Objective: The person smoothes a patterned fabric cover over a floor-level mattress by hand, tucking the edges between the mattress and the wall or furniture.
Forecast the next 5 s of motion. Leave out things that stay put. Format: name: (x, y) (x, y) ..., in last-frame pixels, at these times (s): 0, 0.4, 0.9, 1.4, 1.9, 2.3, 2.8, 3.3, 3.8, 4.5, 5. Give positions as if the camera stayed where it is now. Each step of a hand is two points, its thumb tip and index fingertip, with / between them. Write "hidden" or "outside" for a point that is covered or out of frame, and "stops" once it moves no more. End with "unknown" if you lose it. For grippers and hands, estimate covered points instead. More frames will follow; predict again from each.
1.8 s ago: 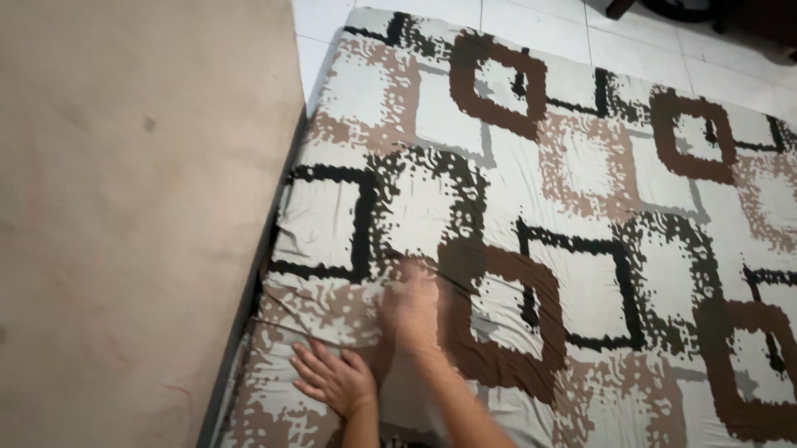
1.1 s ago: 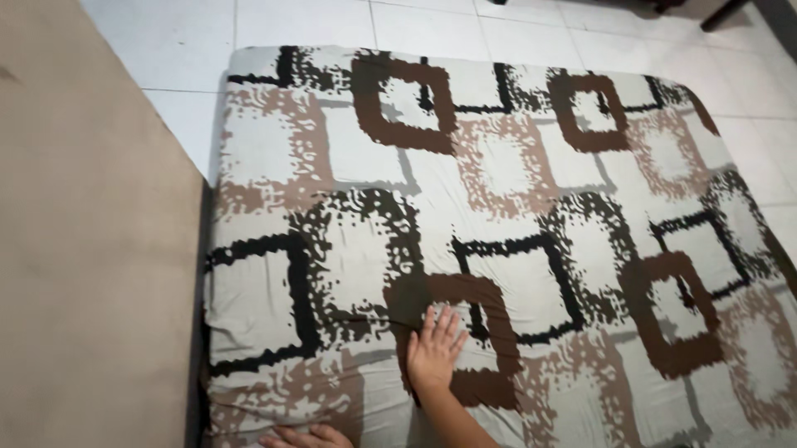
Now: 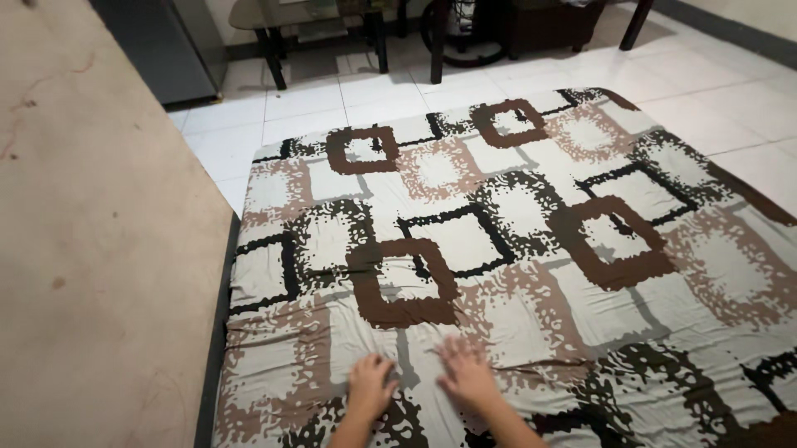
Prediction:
patterned fabric mattress cover: (504, 292) (516, 295) (534, 295) (527, 292) (506, 288) (500, 282) (506, 290) (513, 285) (512, 283) (518, 262) (513, 255)
left hand: (395, 384)/(393, 363) (413, 381)/(405, 372) (403, 370)/(394, 376) (400, 379)/(391, 387) (409, 389)/(398, 361) (293, 382)/(265, 367) (393, 348)/(374, 321) (395, 337)/(385, 320) (353, 316)/(320, 303) (446, 237)/(428, 218) (540, 272)/(541, 249)
right hand: (443, 371)/(450, 338) (541, 355)/(562, 337) (450, 365)/(456, 335) (462, 357)/(470, 326) (418, 367)/(417, 335) (520, 332)/(545, 316) (491, 330)/(502, 306) (449, 327)/(450, 303) (556, 298)/(579, 287) stops

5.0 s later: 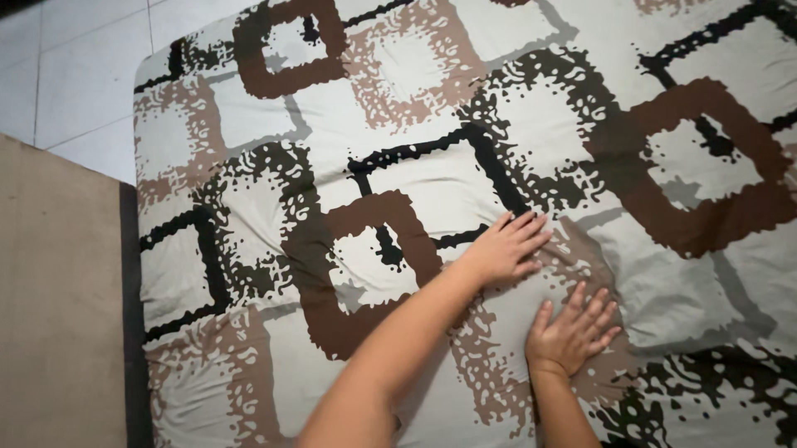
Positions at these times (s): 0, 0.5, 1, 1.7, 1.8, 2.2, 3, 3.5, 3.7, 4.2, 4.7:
patterned fabric mattress cover: (492, 236) (476, 246) (445, 269) (434, 299) (431, 297) (391, 306) (392, 311) (391, 310) (403, 319) (427, 315) (433, 317)
left hand: (532, 262)/(536, 223) (318, 219)/(297, 193) (360, 296)/(359, 268) (268, 360)/(238, 345) (258, 370)/(229, 358) (210, 370)/(208, 370) (324, 332)/(322, 307) (234, 387)/(205, 371) (228, 388)/(208, 370) (230, 418)/(231, 411) (244, 433)/(239, 424)
right hand: (547, 301)/(585, 282) (560, 300)/(598, 280) (570, 304)/(610, 284) unknown

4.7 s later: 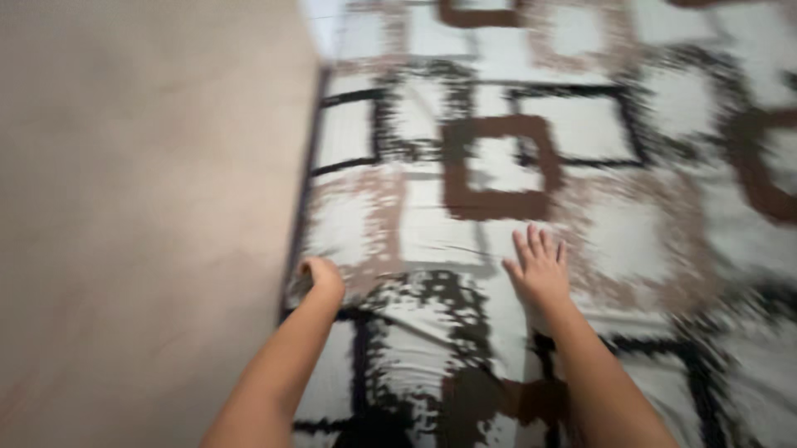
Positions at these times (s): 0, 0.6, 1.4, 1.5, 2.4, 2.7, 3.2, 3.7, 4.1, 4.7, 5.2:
patterned fabric mattress cover: (554, 230) (572, 210) (601, 212) (602, 209) (607, 231) (605, 233) (618, 228) (607, 213) (626, 208) (646, 178) (653, 147)
left hand: (335, 272)/(330, 265) (525, 246)/(510, 192) (519, 253)/(504, 198) (520, 256)/(507, 203) (565, 288)/(564, 279) (571, 277)/(572, 273) (577, 273)/(576, 272) (600, 251)/(596, 247) (595, 244)/(601, 217) (585, 247)/(593, 219) (667, 213)/(675, 181)
right hand: (504, 258)/(517, 228) (598, 239)/(615, 221) (722, 262)/(767, 262) (674, 255)/(705, 252) (636, 276)/(665, 260) (635, 281)/(665, 262) (633, 279)/(652, 256) (616, 261)/(625, 243) (719, 252)/(758, 250) (688, 191)/(725, 177) (695, 203)/(743, 196)

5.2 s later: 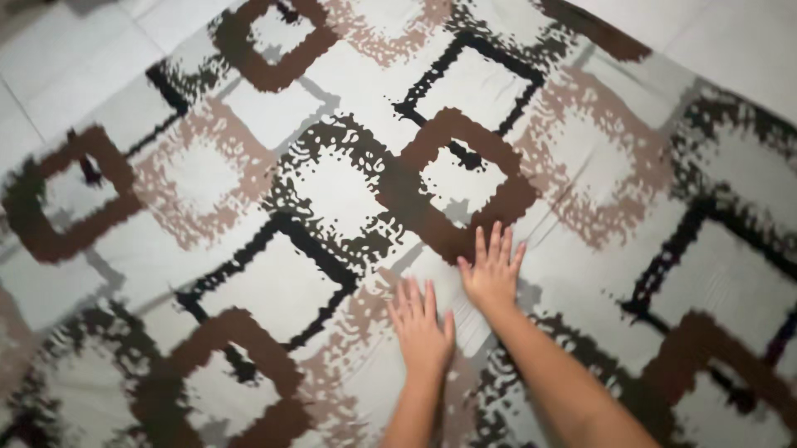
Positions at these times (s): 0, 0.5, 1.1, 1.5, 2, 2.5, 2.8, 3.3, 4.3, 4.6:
patterned fabric mattress cover: (386, 255) (412, 213) (425, 131) (425, 115) (431, 113) (443, 107) (450, 109) (438, 125) (443, 184) (461, 191)
left hand: (446, 311)/(425, 280) (451, 212)/(426, 193) (457, 214)/(437, 193) stops
right hand: (460, 260)/(482, 228) (475, 187)/(475, 159) (479, 94)/(486, 66) (540, 31)/(566, 12) (529, 25)/(555, 7) (562, 65)/(583, 46) (545, 87)/(571, 54) (572, 71)/(595, 44) (519, 176)/(519, 151) (644, 128)/(670, 99)

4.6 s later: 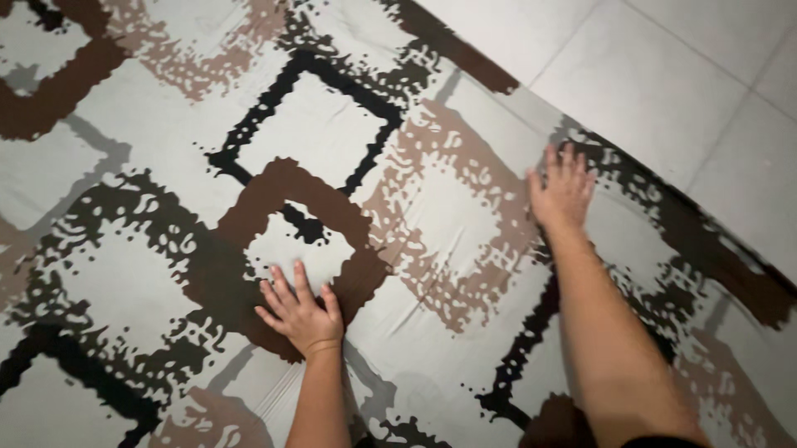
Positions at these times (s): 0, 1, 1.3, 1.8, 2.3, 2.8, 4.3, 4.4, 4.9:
patterned fabric mattress cover: (324, 255) (403, 266) (412, 255) (418, 258) (450, 257) (414, 256) (440, 258) stops
left hand: (323, 286)/(296, 264) (325, 281)/(301, 259) (328, 285)/(303, 264) (523, 295)/(488, 276) (537, 300)/(514, 273) (542, 303)/(519, 275) (535, 300)/(512, 272) stops
right hand: (521, 175)/(546, 146) (542, 220)/(577, 194) (541, 223)/(572, 191) (539, 222)/(568, 189) (548, 191)/(569, 157) (599, 173)/(602, 174) (649, 181)/(642, 176) (600, 197)/(593, 190) (573, 163)/(595, 138)

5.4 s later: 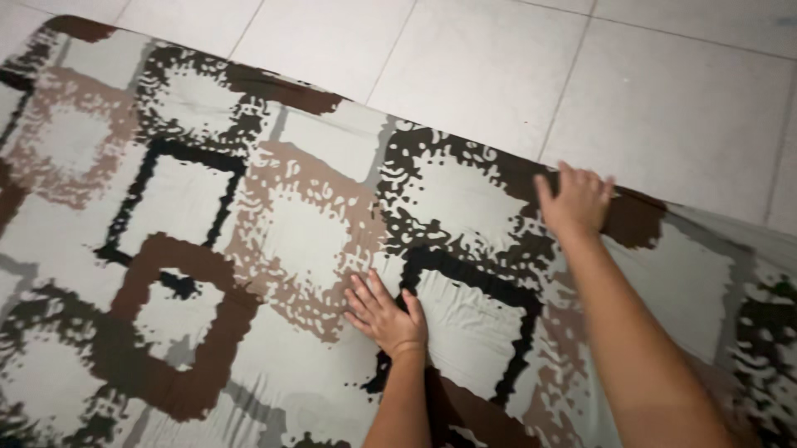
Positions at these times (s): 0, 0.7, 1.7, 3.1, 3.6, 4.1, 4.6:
patterned fabric mattress cover: (336, 280) (384, 281) (472, 291) (514, 297) (542, 297) (540, 292) (457, 276)
left hand: (406, 291)/(367, 270) (400, 290)/(365, 269) (505, 292)/(476, 267) (610, 298)/(596, 262) (600, 297)/(588, 263) (604, 294)/(592, 259) (618, 292)/(582, 262)
right hand: (529, 185)/(552, 165) (560, 209)/(589, 180) (592, 222)/(631, 192) (670, 217)/(668, 224) (686, 227)/(682, 209) outside (565, 217)/(595, 179)

